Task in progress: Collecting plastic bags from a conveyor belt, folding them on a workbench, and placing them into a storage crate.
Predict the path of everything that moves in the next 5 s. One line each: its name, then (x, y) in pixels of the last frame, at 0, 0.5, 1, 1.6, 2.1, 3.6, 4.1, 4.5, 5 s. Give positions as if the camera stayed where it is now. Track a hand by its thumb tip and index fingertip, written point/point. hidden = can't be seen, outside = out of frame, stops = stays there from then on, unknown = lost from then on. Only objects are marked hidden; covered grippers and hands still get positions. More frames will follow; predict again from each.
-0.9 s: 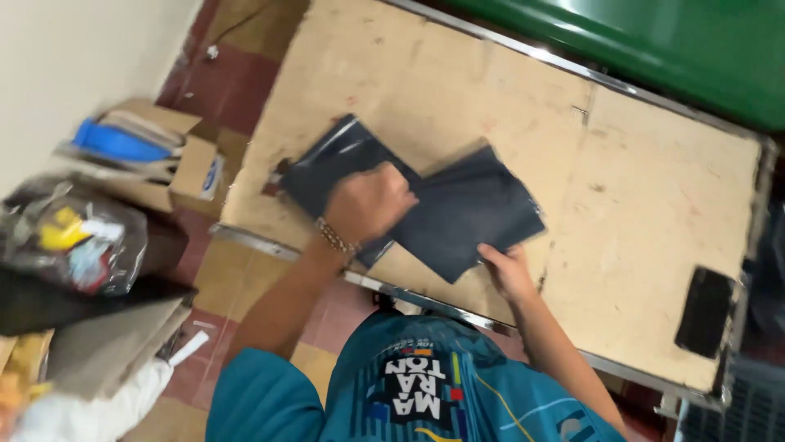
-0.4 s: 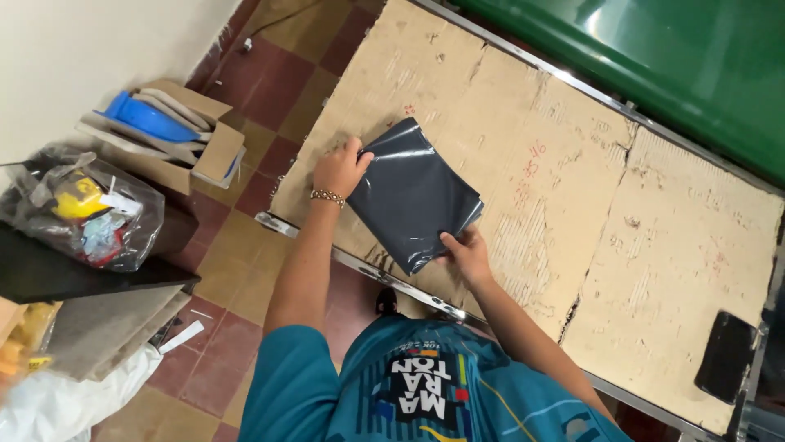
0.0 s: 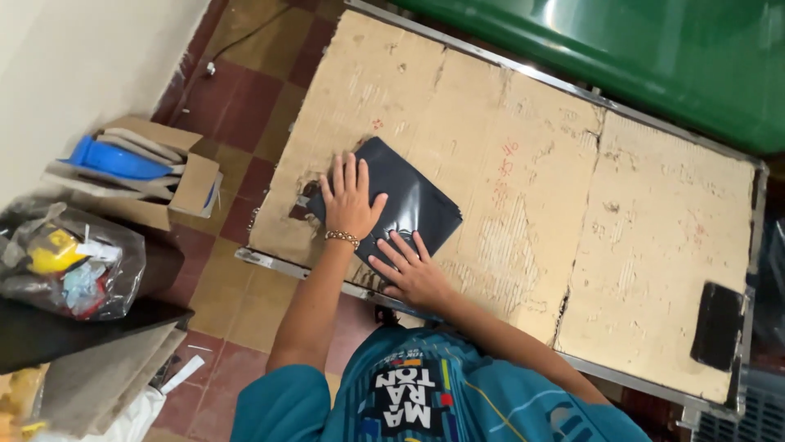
folded black plastic bags: (390, 204) (396, 222) (623, 311) outside outside outside outside hidden hidden
left hand: (384, 194)/(363, 159) (377, 171)/(367, 152) (635, 266)/(637, 209) outside outside outside/(686, 438) (564, 337)/(564, 338) (475, 281)/(473, 283) (471, 212)/(464, 219)
right hand: (379, 289)/(367, 256) (421, 253)/(434, 214) (629, 324)/(631, 296) outside outside outside (615, 308)/(610, 301) (563, 277)/(579, 264) (562, 273)/(580, 259)

